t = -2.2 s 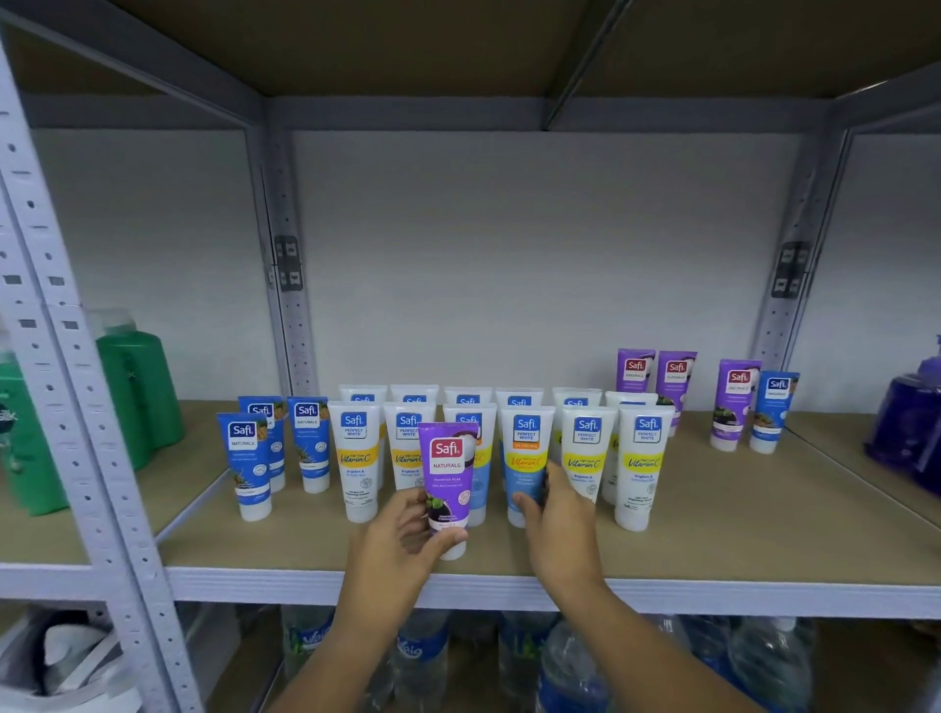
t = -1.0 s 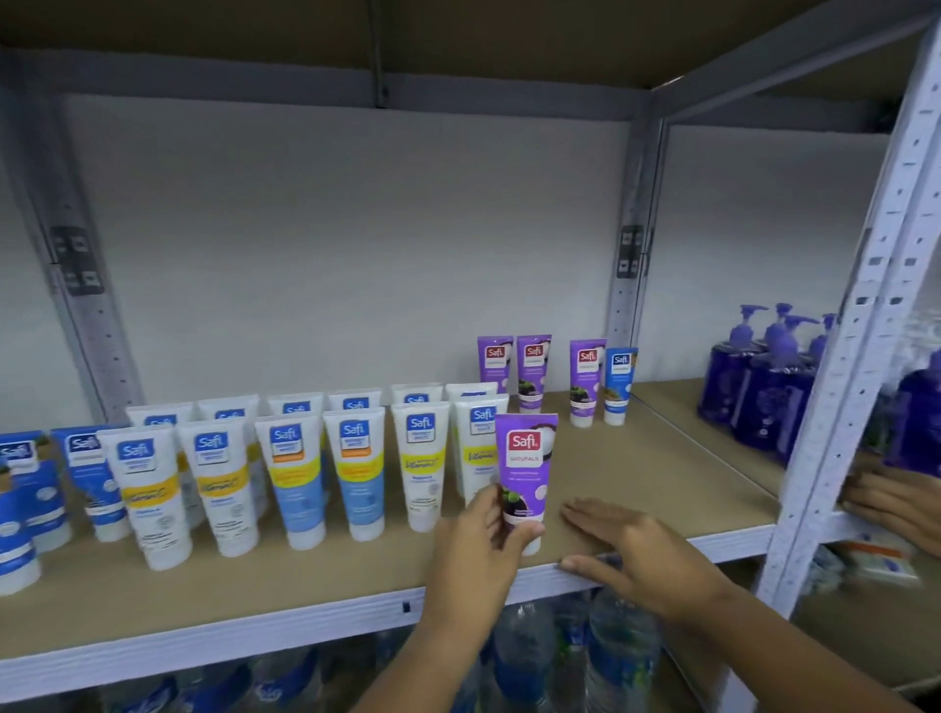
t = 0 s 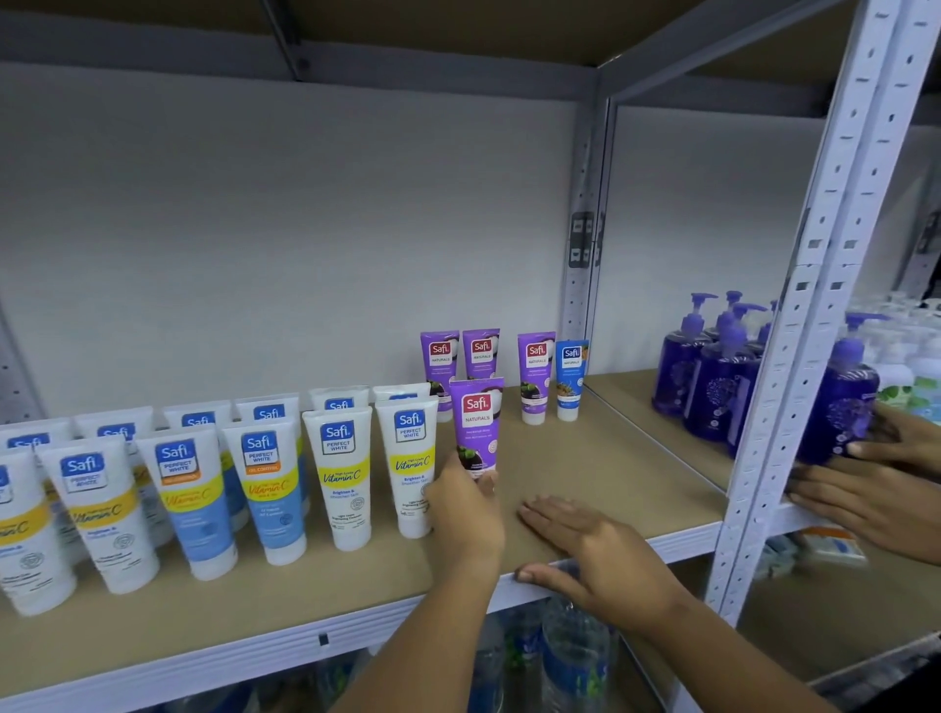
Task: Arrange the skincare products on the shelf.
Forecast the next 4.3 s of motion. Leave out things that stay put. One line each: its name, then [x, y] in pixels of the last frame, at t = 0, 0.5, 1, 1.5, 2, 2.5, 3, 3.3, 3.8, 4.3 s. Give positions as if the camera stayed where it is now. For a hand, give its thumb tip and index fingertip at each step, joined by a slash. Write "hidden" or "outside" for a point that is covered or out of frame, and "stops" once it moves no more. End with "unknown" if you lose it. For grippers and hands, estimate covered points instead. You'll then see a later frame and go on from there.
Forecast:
purple Safi Naturals tube: [476, 437] [476, 434] [470, 403] stops
purple Safi Naturals tube: [440, 370] [440, 370] [440, 370] [440, 370] [440, 366] [448, 277] [476, 400] [470, 486] stops
purple Safi Naturals tube: [481, 362] [481, 362] [481, 362] [481, 362] [478, 369] [505, 285] [544, 391] [537, 480] stops
left hand: [491, 470]/[475, 459] [497, 473]/[476, 463] [496, 431]/[496, 411] [455, 318]/[445, 293] [449, 332]/[441, 325] [457, 222]/[446, 222] [477, 324]/[475, 318] [466, 418]/[471, 411] [478, 472]/[462, 430] [487, 534]/[472, 499]
right hand: [521, 569]/[517, 502] [521, 571]/[517, 501] [542, 465]/[535, 440] [497, 324]/[490, 301] [473, 338]/[472, 327] [500, 236]/[505, 228] [550, 316]/[544, 308] [536, 414]/[528, 405] [530, 445]/[531, 395] [517, 522]/[542, 476]

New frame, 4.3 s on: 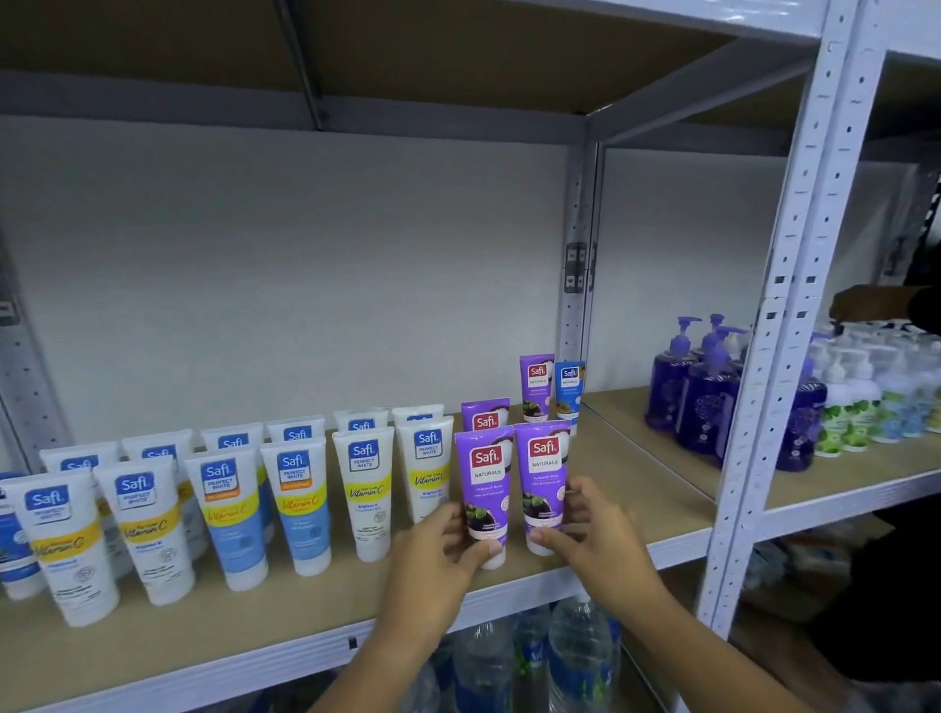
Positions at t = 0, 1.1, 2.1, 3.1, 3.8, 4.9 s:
purple Safi Naturals tube: [485, 495] [491, 486] [494, 472] stops
purple Safi Naturals tube: [543, 485] [535, 446] [548, 424] stops
purple Safi Naturals tube: [537, 390] [537, 390] [537, 390] [537, 390] [538, 387] [580, 448]
small blue Safi Naturals tube: [568, 394] [568, 394] [568, 394] [568, 394] [568, 398] [637, 442]
left hand: [502, 541]/[486, 510] [504, 531]/[491, 498] [504, 517]/[503, 498] [536, 467]/[533, 453] [544, 366]/[535, 346] [580, 384]/[570, 374]
right hand: [527, 530]/[548, 488] [527, 484]/[542, 451] [552, 563]/[543, 516] [580, 476]/[579, 486] [575, 367]/[564, 351] [648, 387]/[633, 386]

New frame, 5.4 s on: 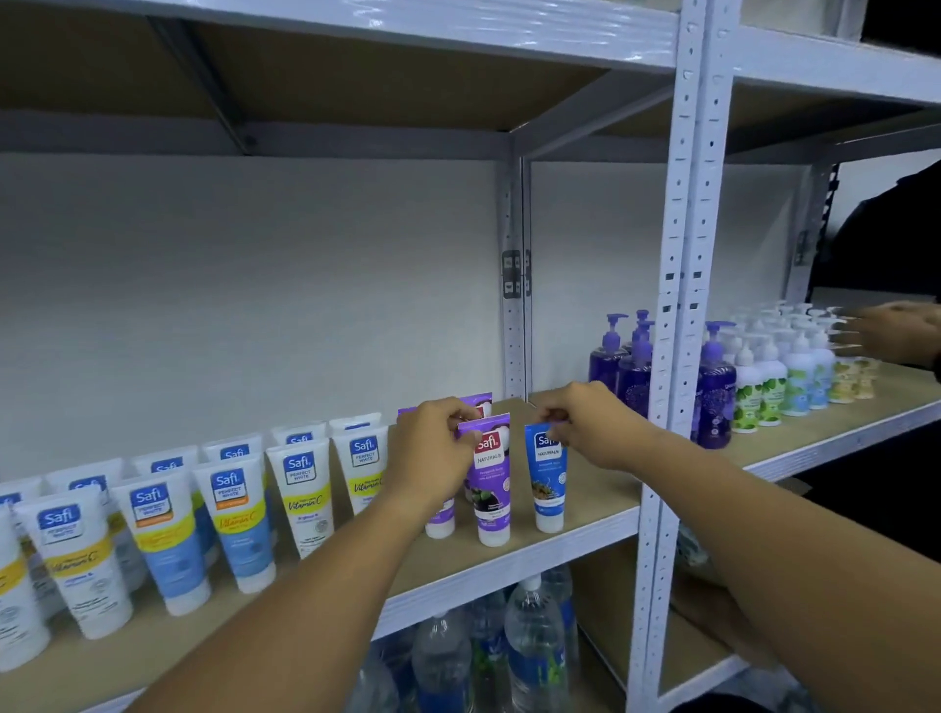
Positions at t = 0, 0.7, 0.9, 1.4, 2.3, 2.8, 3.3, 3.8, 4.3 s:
purple Safi Naturals tube: [490, 478] [488, 477] [487, 468] [485, 459] [483, 462] [483, 462] hidden hidden hidden
small blue Safi Naturals tube: [547, 475] [547, 473] [545, 471] [546, 471] [522, 484] [296, 553] outside outside outside
left hand: [478, 428]/[475, 414] [508, 521]/[488, 495] [503, 511]/[490, 491] [499, 499]/[483, 481] [479, 551]/[476, 540] [230, 664]/[241, 636] outside outside outside
right hand: [547, 434]/[535, 428] [540, 505]/[554, 459] [540, 504]/[553, 459] [541, 505]/[554, 458] [516, 519]/[532, 471] [296, 601]/[316, 545] outside/[20, 631] outside outside

